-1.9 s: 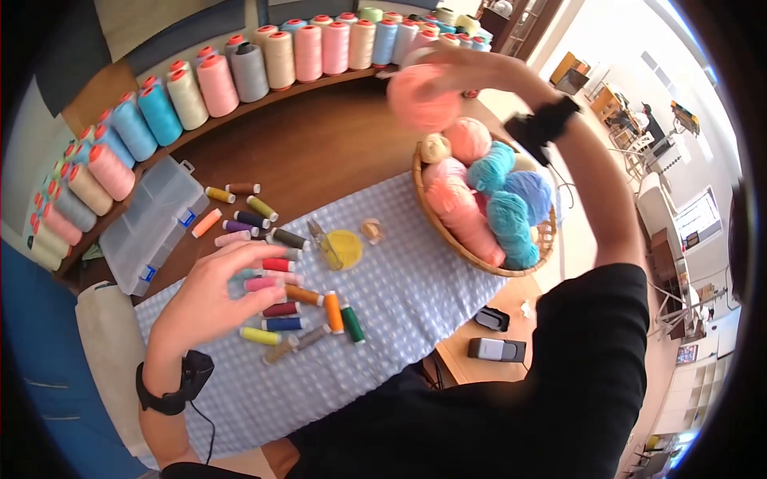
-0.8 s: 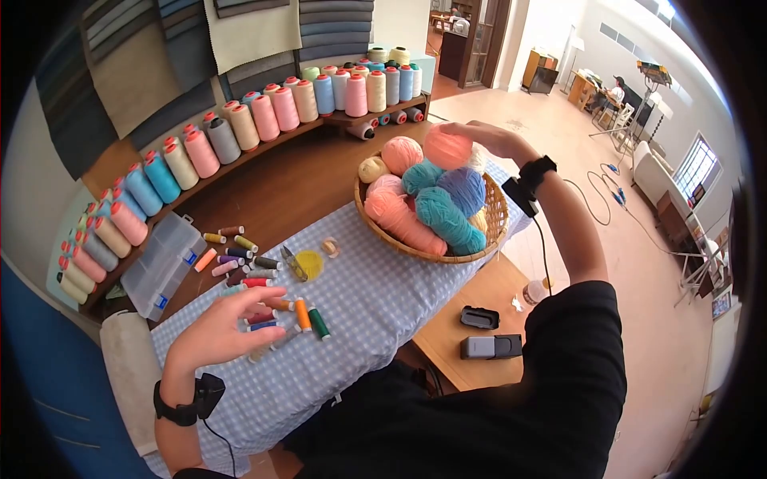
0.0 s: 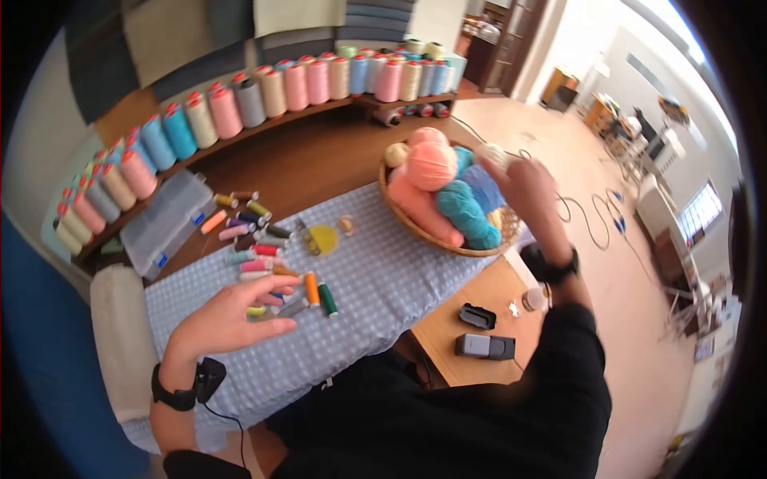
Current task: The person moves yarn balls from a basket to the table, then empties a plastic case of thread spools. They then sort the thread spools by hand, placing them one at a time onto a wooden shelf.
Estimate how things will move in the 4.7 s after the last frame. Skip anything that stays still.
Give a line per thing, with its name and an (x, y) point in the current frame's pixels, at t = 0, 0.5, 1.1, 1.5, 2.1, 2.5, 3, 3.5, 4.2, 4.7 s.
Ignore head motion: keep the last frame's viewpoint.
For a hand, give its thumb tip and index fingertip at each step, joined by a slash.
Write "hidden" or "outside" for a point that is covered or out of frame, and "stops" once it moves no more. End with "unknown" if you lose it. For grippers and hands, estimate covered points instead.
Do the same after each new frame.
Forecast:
clear plastic case: (167, 224) (167, 224) (163, 222) (163, 231) (167, 243) (174, 243) (174, 241) (176, 233) (179, 328) (188, 333)
left hand: (290, 327)/(293, 282) (187, 288)/(177, 267) (152, 264)/(139, 253) (161, 258)/(144, 256) (186, 275)/(164, 266) (182, 301)/(162, 289) (173, 290)/(162, 282) (158, 274)/(147, 268) (64, 361)/(60, 353) (99, 389)/(86, 383)
right hand: (481, 165)/(505, 179) (503, 227)/(490, 230) (500, 224)/(502, 228) (392, 263)/(391, 252) (187, 243)/(205, 229) (185, 257)/(200, 253) (189, 272)/(199, 256) (175, 272)/(203, 249) (217, 347)/(228, 298) (205, 236)/(212, 218)

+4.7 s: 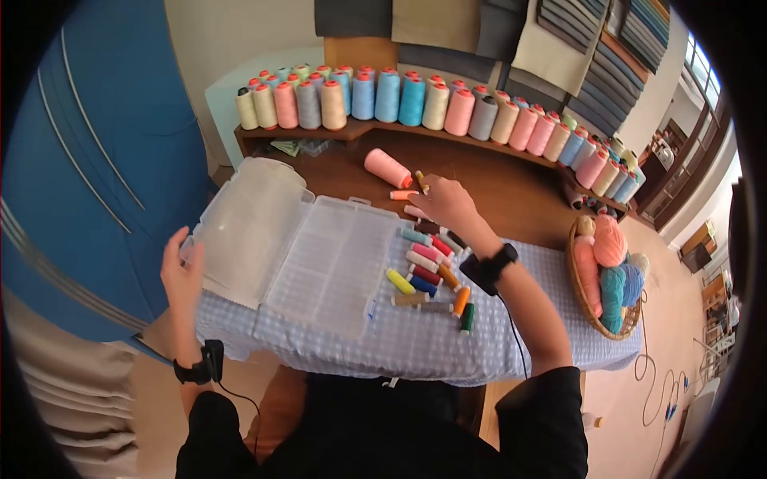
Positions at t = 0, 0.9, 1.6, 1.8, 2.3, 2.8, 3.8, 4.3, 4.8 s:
large pink thread cone: (387, 168) (357, 102) stops
peach thread spool: (403, 194) (403, 194) (403, 194) (403, 194) (415, 193) (415, 194) (349, 203) (347, 209) (340, 219)
left hand: (196, 244)/(184, 229) (167, 264)/(154, 248) (180, 265)/(164, 244) (192, 271)/(176, 247) (290, 278)/(281, 249) unknown
right hand: (409, 201)/(420, 191) (348, 97)/(369, 86) (356, 123)/(378, 110) (389, 182)/(396, 169) (409, 192)/(423, 195) (417, 198)/(421, 192) (351, 202)/(342, 197) (342, 213)/(339, 197) (353, 205)/(352, 195)

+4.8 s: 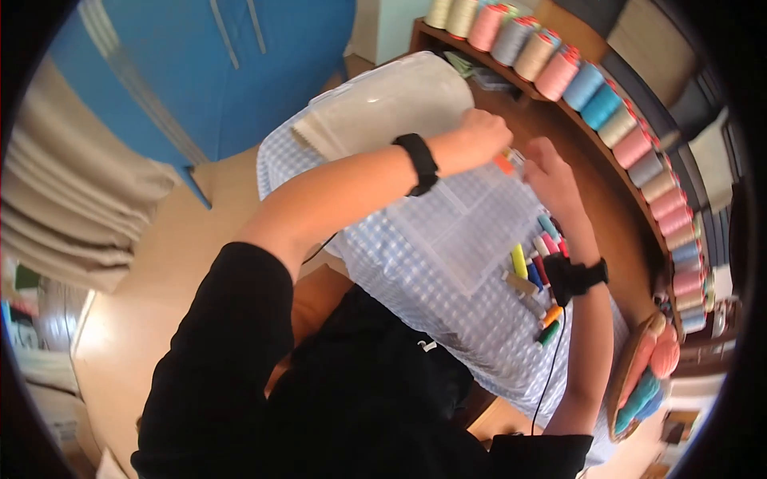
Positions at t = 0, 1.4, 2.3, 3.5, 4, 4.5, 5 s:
peach thread spool: (503, 164) (502, 161) hidden hidden (487, 154) stops
purple thread spool: hidden (555, 201) (488, 165) hidden (478, 159) stops
navy thread spool: hidden hidden (505, 155) hidden (474, 180) (472, 177) (469, 174)
light teal thread spool: (548, 226) (548, 226) (548, 226) (548, 226) (551, 225) (567, 205) (460, 190)
dark brown thread spool: (563, 226) (563, 226) (563, 226) (563, 226) (538, 212) (504, 195) (461, 176)
left hand: (490, 147)/(490, 146) (493, 162)/(497, 152) (478, 157)/(490, 141) (462, 150)/(479, 144) (469, 173)/(478, 165) (486, 182)/(488, 167) (446, 177)/(458, 160)
right hand: (527, 160)/(529, 151) (556, 210)/(566, 197) (505, 169)/(505, 147) (482, 183)/(488, 162) (546, 238)/(556, 209) (565, 219)/(567, 183) (480, 204)/(484, 165)

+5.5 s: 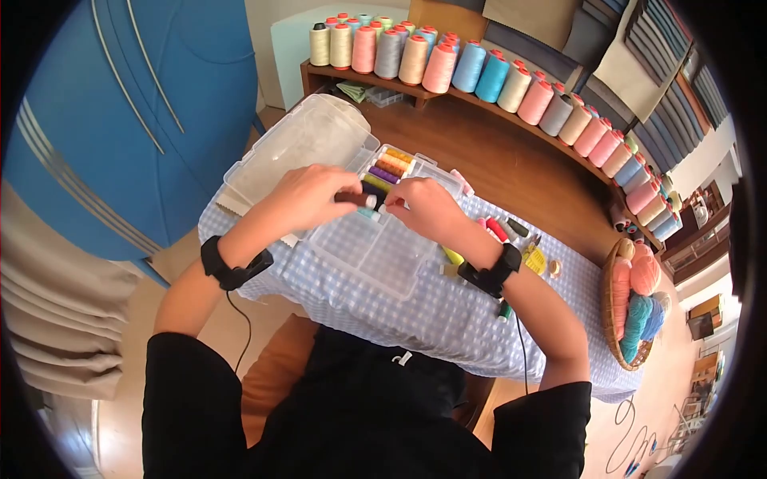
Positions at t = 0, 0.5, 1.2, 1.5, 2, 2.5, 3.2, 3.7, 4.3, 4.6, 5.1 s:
dark brown thread spool: (352, 199) (358, 222) stops
blue thread spool: hidden hidden (459, 236) (355, 226) (331, 224) hidden hidden (361, 233) stops
yellow thread spool: (453, 255) (453, 255) (469, 203) (369, 192) (350, 249) stops
white thread spool: hidden hidden hidden hidden hidden (338, 251) (331, 230) (355, 219) (440, 180) stops
red thread spool: (496, 229) (496, 229) (496, 229) (496, 229) (496, 229) (496, 229) (496, 229) (496, 229) (496, 228) (489, 221) (471, 212)
left hand: (350, 208)/(350, 196) (353, 222)/(362, 204) (376, 230)/(382, 200) (340, 225)/(339, 200) (321, 225)/(335, 202) (330, 254)/(343, 233) (328, 239)/(331, 220) (358, 227)/(360, 208) (427, 175)/(429, 170) (427, 179)/(428, 173) (433, 190)/(438, 172)
right hand: (393, 208)/(395, 204) (452, 259)/(464, 222) (467, 209)/(456, 182) (369, 199)/(363, 170) (360, 261)/(333, 234) (388, 256)/(377, 235) (358, 262)/(352, 247) (488, 237)/(497, 216) (491, 242)/(505, 213) (490, 232)/(495, 212) (473, 195)/(476, 175)

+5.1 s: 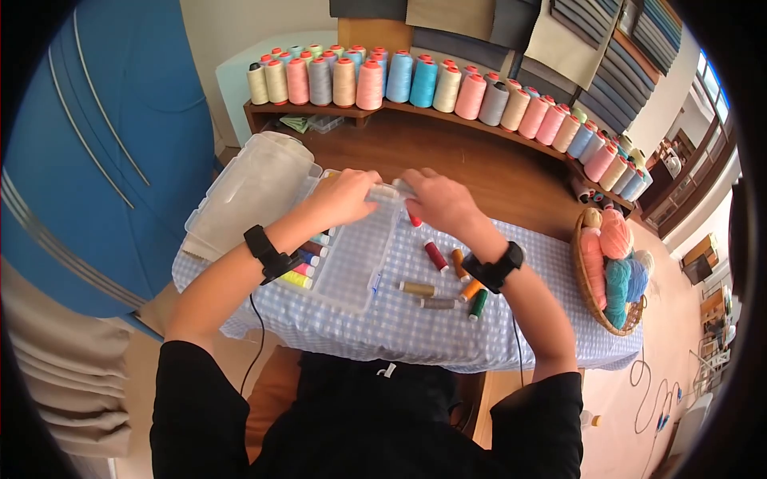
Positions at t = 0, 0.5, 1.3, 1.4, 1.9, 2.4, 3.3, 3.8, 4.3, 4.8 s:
red thread spool: (415, 218) (413, 216) (428, 181) (434, 181) (401, 211) (367, 240) (368, 233) stops
maroon thread spool: (436, 256) (436, 256) (436, 256) (436, 256) (436, 256) (436, 256) (410, 296) (421, 264) (437, 218) (430, 215)
left hand: (372, 205)/(375, 187) (372, 215)/(378, 195) (377, 211)/(380, 199) (371, 209)/(378, 198) (376, 217)/(371, 198) (359, 231)/(366, 220) (377, 270)/(379, 249) (413, 297)/(408, 284) (422, 242)/(425, 232) (419, 215)/(416, 216)
right hand: (412, 201)/(412, 182) (413, 226)/(411, 209) (426, 184)/(436, 188) (433, 185)/(441, 187) (403, 214)/(404, 209) (407, 232)/(414, 213) (427, 303)/(413, 284) (432, 299)/(433, 278) (448, 219)/(441, 222) (437, 218)/(436, 204)

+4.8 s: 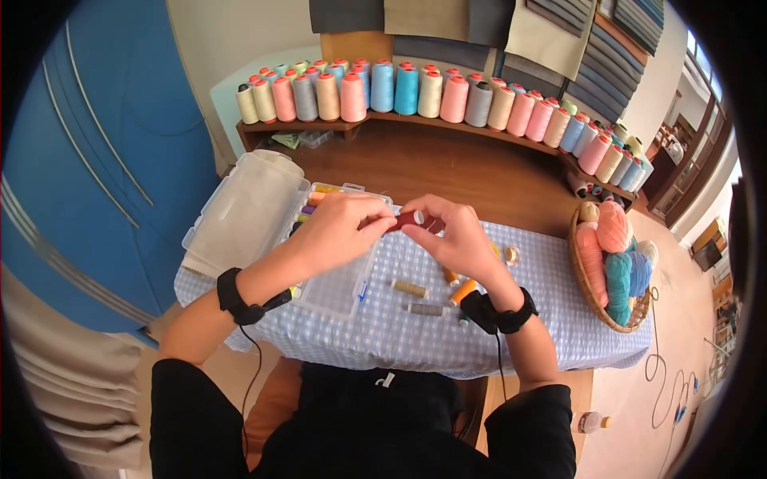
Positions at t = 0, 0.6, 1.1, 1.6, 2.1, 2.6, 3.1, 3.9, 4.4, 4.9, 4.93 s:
maroon thread spool: (405, 220) (344, 259) (355, 249) (347, 246) stops
ochre thread spool: (451, 275) (448, 264) (404, 276) (405, 261) (378, 259) (350, 258) (342, 257) stops
tan thread spool: (410, 289) (410, 289) (406, 289) (404, 276) (343, 267) (340, 275) (340, 271) stops
gray thread spool: (425, 309) (425, 309) (419, 309) (417, 289) (360, 273) (372, 267) (357, 271) (336, 276) stops
orange thread spool: (463, 291) (463, 291) (463, 291) (463, 291) (463, 291) (463, 291) (463, 291) (454, 296) (319, 285) (332, 289) (333, 288)
green thread spool: (466, 308) (466, 308) (466, 308) (466, 308) (466, 308) (466, 308) (466, 308) (458, 305) (317, 297) (323, 298) (323, 298)
left hand: (391, 221)/(390, 223) (340, 263)/(342, 255) (344, 253)/(343, 249) (323, 269)/(318, 257) (318, 273)/(329, 247) (339, 269)/(342, 251) (324, 261)/(333, 242) (318, 286)/(309, 271) (296, 287)/(295, 272) (316, 302)/(319, 284) (316, 303)/(320, 284)
right hand: (411, 223)/(411, 210) (446, 274)/(447, 259) (413, 307)/(402, 279) (410, 294)/(397, 269) (353, 281)/(336, 260) (361, 280)/(357, 256) (324, 292)/(323, 285) (471, 308)/(458, 291) (332, 307)/(326, 276) (510, 253)/(514, 238) (511, 256)/(514, 241)

